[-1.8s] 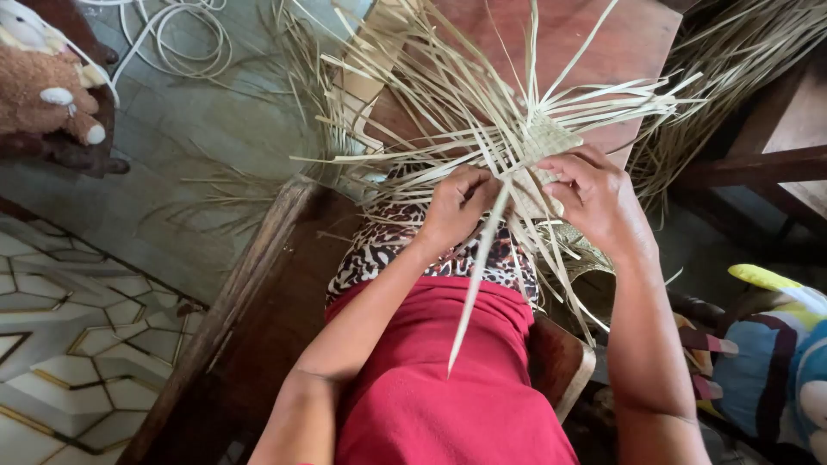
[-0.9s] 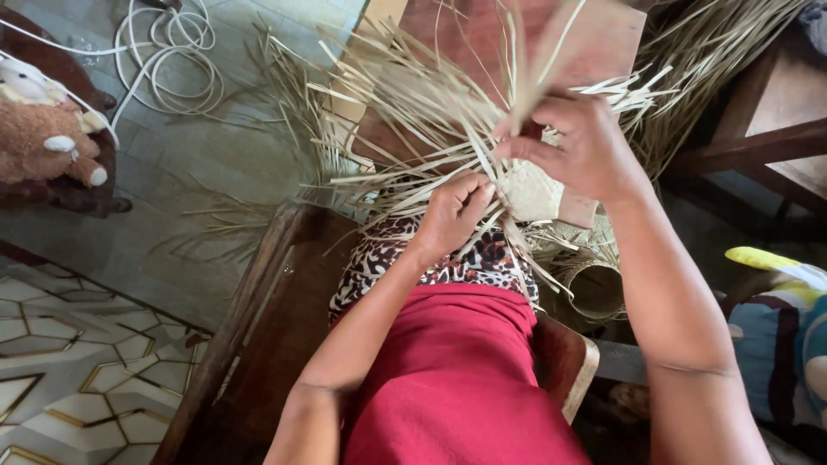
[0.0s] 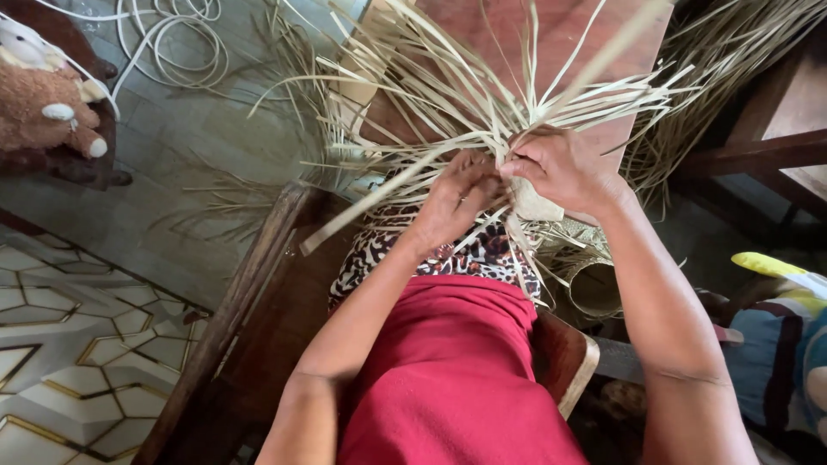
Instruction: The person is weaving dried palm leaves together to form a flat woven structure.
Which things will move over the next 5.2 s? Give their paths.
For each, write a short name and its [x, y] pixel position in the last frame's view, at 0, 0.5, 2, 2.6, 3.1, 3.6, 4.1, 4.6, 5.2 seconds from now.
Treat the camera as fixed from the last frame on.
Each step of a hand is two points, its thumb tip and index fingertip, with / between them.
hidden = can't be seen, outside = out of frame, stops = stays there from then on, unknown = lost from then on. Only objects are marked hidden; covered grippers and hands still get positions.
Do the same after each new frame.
woven palm leaf piece: [527, 174] [532, 158] [533, 155] [528, 156] [523, 156] [530, 155] [529, 151] [525, 160] [543, 138]
left hand: [492, 182]/[501, 174] [497, 189]/[505, 189] [509, 203]/[521, 191] [504, 195]/[518, 187] [501, 187]/[505, 197] [502, 189]/[504, 203] [509, 191]/[503, 209] [507, 192]/[504, 205] [526, 162]/[517, 181]
right hand: [496, 171]/[516, 172] [508, 182]/[527, 194] [538, 177]/[523, 181] [504, 182]/[522, 173] [528, 188]/[523, 193] [525, 197]/[516, 202] [501, 180]/[497, 180] [511, 174]/[518, 168] [493, 186]/[510, 161]

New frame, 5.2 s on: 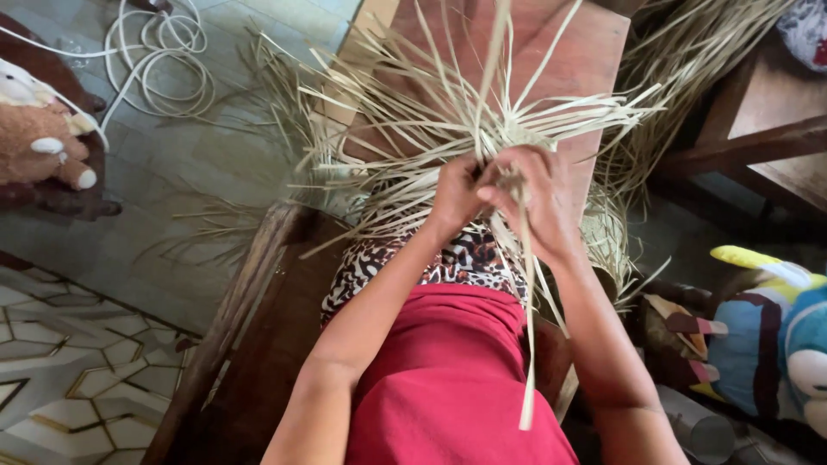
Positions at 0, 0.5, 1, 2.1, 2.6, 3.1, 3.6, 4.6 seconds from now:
woven palm leaf piece: [517, 145] [514, 152] [508, 162] [536, 136] [522, 139] [524, 136] [520, 142] [508, 140]
left hand: [504, 169]/[497, 188] [510, 192]/[490, 197] [497, 164]/[492, 199] [549, 140]/[531, 167] [454, 125]/[462, 129] [441, 178]/[428, 168] [487, 202]/[474, 174] [487, 179]/[473, 196]
right hand: [472, 192]/[487, 168] [481, 188]/[496, 188] [594, 229]/[634, 204] [501, 201]/[522, 167] [494, 208]/[564, 166] [492, 202]/[545, 185] [492, 202]/[525, 186] [505, 212]/[490, 203]

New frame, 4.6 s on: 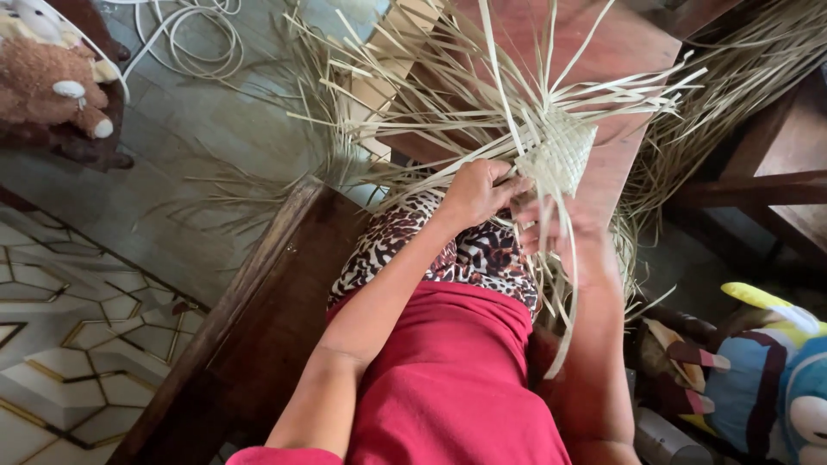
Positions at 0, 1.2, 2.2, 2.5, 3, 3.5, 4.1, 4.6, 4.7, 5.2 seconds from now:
woven palm leaf piece: [553, 149] [559, 144] [559, 161] [556, 161] [554, 162] [555, 160] [553, 160] [547, 165] [551, 169] [554, 172]
left hand: [522, 185]/[505, 200] [536, 150]/[529, 175] [539, 177]/[498, 201] [542, 182]/[526, 211] [540, 180]/[529, 185] [556, 169]/[547, 162] [527, 145]/[527, 178] [508, 192]/[500, 202] [505, 187]/[501, 202] [515, 191]/[522, 191]
right hand: [542, 221]/[526, 210] [543, 189]/[537, 182] [705, 165]/[724, 147] [546, 203]/[546, 197] [561, 178]/[543, 174] [559, 162]/[562, 160] [566, 174]/[565, 170] [539, 205]/[540, 215] [539, 207]/[541, 217] [569, 189]/[577, 173]

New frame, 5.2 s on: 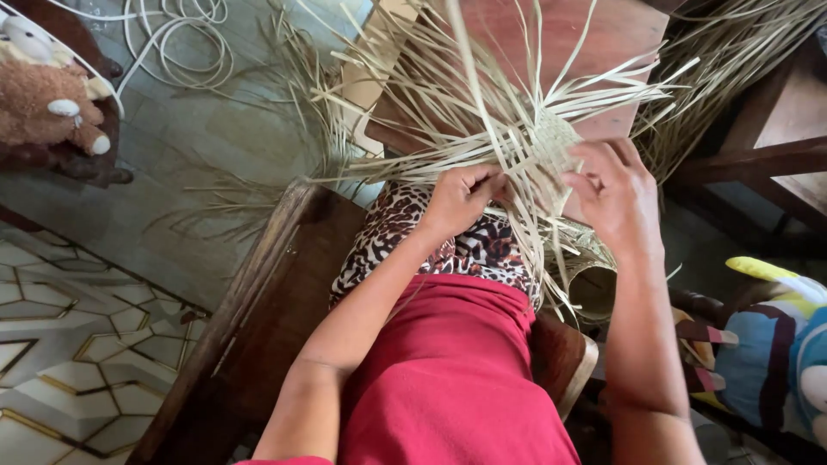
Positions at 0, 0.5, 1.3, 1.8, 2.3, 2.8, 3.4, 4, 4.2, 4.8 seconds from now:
left hand: [505, 179]/[512, 179] [514, 183]/[516, 200] [520, 188]/[531, 183] [514, 188]/[526, 189] [517, 192]/[525, 200] [520, 180]/[529, 184] [515, 175]/[516, 196] [514, 177]/[521, 190] [522, 187]/[520, 195] [518, 183]/[515, 200]
right hand: [559, 174]/[565, 157] [558, 153]/[558, 142] [526, 159]/[526, 152] [568, 140]/[564, 130] [518, 168]/[522, 171] [543, 206]/[525, 194] [539, 185]/[537, 164] [538, 187]/[535, 190] [527, 161]/[522, 167] [524, 178]/[534, 171]

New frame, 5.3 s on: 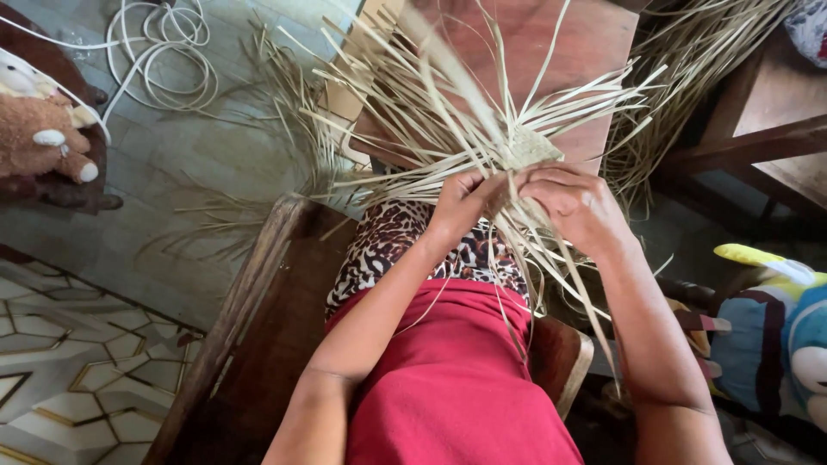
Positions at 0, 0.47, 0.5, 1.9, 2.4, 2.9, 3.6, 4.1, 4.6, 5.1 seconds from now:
woven palm leaf piece: [522, 158] [520, 163] [520, 162] [516, 178] [522, 164] [529, 169] [527, 169] [526, 158] [519, 161] [516, 163]
left hand: [504, 176]/[501, 199] [517, 195]/[510, 200] [513, 196]/[507, 200] [503, 189]/[498, 206] [498, 170]/[493, 181] [514, 176]/[477, 207] [519, 174]/[508, 171] [485, 147]/[493, 182] [479, 184]/[482, 185] [485, 188]/[485, 187]
right hand: [526, 190]/[516, 199] [510, 172]/[509, 175] [506, 173]/[508, 176] [503, 172]/[509, 168] [489, 219]/[498, 216] [599, 201]/[666, 167] [519, 161]/[517, 159] [531, 169]/[549, 184] [523, 196]/[532, 204] [522, 194]/[533, 204]

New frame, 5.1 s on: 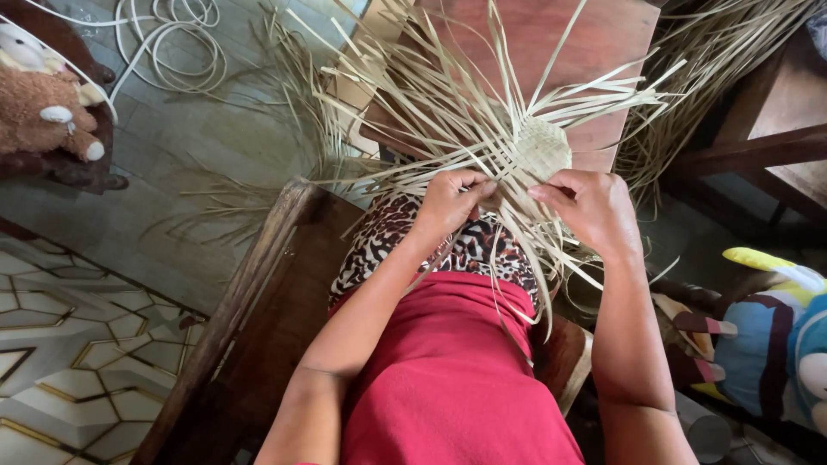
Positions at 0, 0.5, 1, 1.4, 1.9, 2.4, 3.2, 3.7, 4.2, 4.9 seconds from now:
woven palm leaf piece: [532, 158] [531, 158] [533, 161] [537, 160] [541, 167] [534, 169] [535, 173] [529, 159] [531, 176] [534, 165]
left hand: [499, 183]/[500, 181] [503, 188]/[506, 194] [513, 186]/[518, 202] [510, 196]/[521, 197] [517, 193]/[519, 198] [512, 190]/[518, 191] [519, 192]/[516, 205] [509, 180]/[509, 198] [525, 186]/[511, 202] [517, 182]/[513, 201]
right hand: [537, 190]/[547, 201] [549, 177]/[547, 174] [528, 160]/[507, 164] [531, 188]/[542, 196] [526, 168]/[520, 172] [528, 176]/[527, 173] [523, 173]/[528, 170] [526, 188]/[522, 195] [501, 145]/[499, 148] [525, 190]/[525, 193]

